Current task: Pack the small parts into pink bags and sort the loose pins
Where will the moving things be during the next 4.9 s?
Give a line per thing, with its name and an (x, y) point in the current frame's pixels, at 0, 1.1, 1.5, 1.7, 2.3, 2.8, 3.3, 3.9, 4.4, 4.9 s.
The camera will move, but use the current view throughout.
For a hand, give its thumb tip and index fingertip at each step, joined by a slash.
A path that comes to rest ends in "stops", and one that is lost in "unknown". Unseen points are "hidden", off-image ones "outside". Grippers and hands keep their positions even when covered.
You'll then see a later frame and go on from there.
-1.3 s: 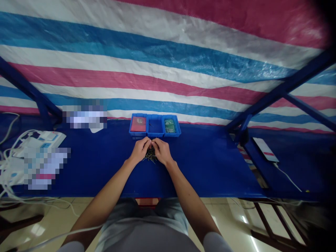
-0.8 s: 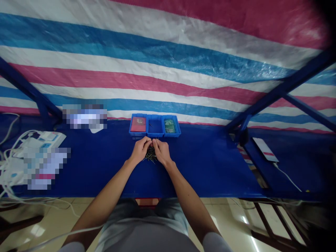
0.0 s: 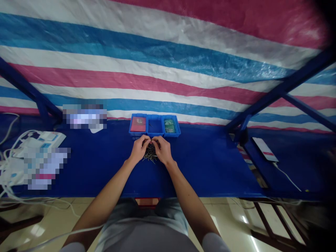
right hand: (154, 141)/(151, 141) (153, 142)/(151, 140) (154, 141)/(151, 141) (154, 141)/(151, 141) (154, 140)/(152, 142) (155, 139)/(156, 147) (155, 141)/(151, 142) (156, 138)/(158, 148) (155, 139)/(152, 143) (154, 141)/(151, 140)

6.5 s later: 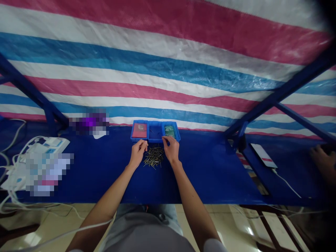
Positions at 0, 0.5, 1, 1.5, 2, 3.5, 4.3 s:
small metal pin: hidden hidden hidden (162, 150) (163, 149) (151, 146) (152, 145)
left hand: (147, 142)/(147, 148) (148, 142)/(147, 146) (148, 142)/(148, 143) (148, 142)/(148, 143) (148, 142)/(149, 144) (151, 145)/(150, 149) (152, 146)/(152, 150)
right hand: (164, 137)/(161, 136) (164, 149)/(163, 149) (163, 150)/(162, 148) (164, 149)/(162, 150) (165, 149)/(163, 150) (154, 147)/(152, 147) (154, 147)/(150, 145)

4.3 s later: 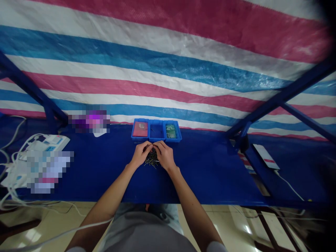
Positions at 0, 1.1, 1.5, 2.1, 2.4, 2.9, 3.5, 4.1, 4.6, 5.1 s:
right hand: (155, 146)/(151, 144) (155, 148)/(153, 146) (156, 148)/(152, 148) (156, 148)/(153, 149) (156, 148)/(155, 152) (156, 148)/(152, 147) (156, 148)/(154, 152) (156, 148)/(152, 148) (156, 148)/(152, 147) (155, 148)/(152, 146)

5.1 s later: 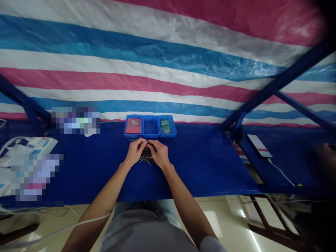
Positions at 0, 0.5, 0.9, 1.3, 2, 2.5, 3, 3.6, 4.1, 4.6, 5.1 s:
right hand: (149, 144)/(146, 142) (150, 144)/(148, 146) (151, 144)/(147, 143) (149, 144)/(146, 142) (150, 144)/(149, 149) (149, 145)/(146, 143) (149, 145)/(146, 144) (149, 145)/(146, 143) (149, 145)/(147, 149) (149, 145)/(146, 147) (149, 144)/(149, 151)

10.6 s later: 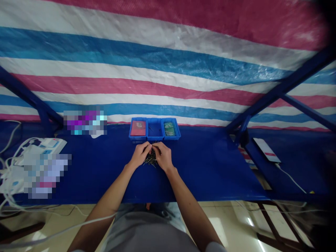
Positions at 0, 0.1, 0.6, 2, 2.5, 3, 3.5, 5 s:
right hand: (155, 146)/(151, 147) (154, 147)/(151, 147) (154, 147)/(153, 152) (154, 146)/(152, 152) (155, 146)/(153, 151) (153, 146)/(151, 149) (155, 146)/(153, 152) (157, 144)/(157, 153)

